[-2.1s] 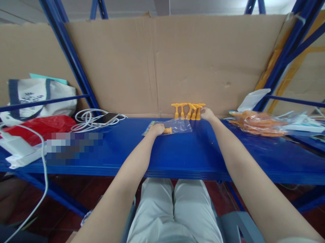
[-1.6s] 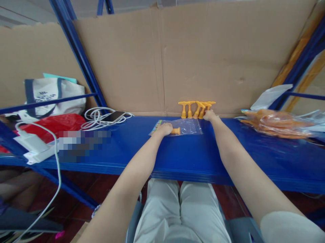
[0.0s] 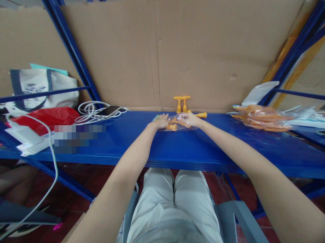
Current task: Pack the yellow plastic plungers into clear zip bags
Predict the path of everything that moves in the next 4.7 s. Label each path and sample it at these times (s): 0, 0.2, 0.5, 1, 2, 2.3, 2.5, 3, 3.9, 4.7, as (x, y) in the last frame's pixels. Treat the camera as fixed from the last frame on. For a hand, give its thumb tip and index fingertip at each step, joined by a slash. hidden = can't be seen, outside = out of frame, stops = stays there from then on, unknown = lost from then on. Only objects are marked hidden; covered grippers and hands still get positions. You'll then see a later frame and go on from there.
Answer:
yellow plastic plunger: (201, 115) (201, 115) (201, 115) (201, 115) (201, 115) (201, 115) (201, 115) (201, 115) (208, 118) (202, 117)
left hand: (170, 118)/(168, 114) (167, 115)/(165, 113) (169, 117)/(167, 116) (171, 119)/(169, 116) (170, 115)/(170, 115) (169, 112)/(174, 119) (169, 111)/(174, 115) unknown

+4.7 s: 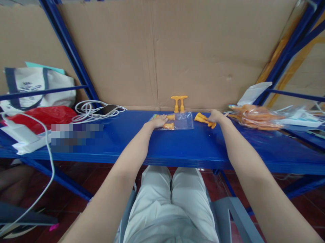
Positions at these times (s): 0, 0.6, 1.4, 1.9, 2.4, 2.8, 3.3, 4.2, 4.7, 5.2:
yellow plastic plunger: (198, 116) (194, 116) (183, 116) (184, 119) (178, 118) (175, 119) (176, 119) (176, 119) (173, 118) (173, 118)

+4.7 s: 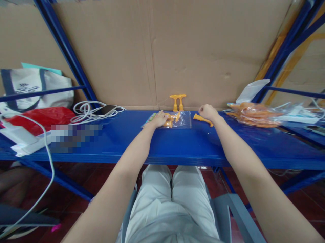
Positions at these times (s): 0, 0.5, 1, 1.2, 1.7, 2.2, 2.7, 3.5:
yellow plastic plunger: (204, 119) (202, 115) (182, 119) (183, 119) (179, 122) (174, 120) (173, 119) (164, 118)
left hand: (166, 115)/(167, 115) (162, 114)/(160, 113) (164, 112)/(164, 114) (166, 112)/(167, 114) (171, 117)/(167, 113) (161, 110)/(159, 113) (160, 114)/(160, 113) (158, 114)/(160, 114)
right hand: (200, 113)/(198, 114) (205, 118)/(203, 118) (185, 120)/(183, 121) (185, 120)/(183, 121) (183, 120)/(181, 122) (180, 123)/(189, 127) (179, 123)/(178, 124) (189, 117)/(187, 119)

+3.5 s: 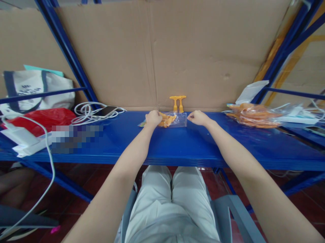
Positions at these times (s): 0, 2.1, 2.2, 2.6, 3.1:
yellow plastic plunger: (181, 104) (188, 107) (187, 110) (189, 111) (191, 112)
left hand: (158, 115)/(160, 115) (150, 111)/(154, 111) unknown
right hand: (189, 118)/(187, 120) (192, 103)/(193, 99) (195, 106)/(195, 103) (197, 112)/(196, 109) (198, 114)/(198, 112)

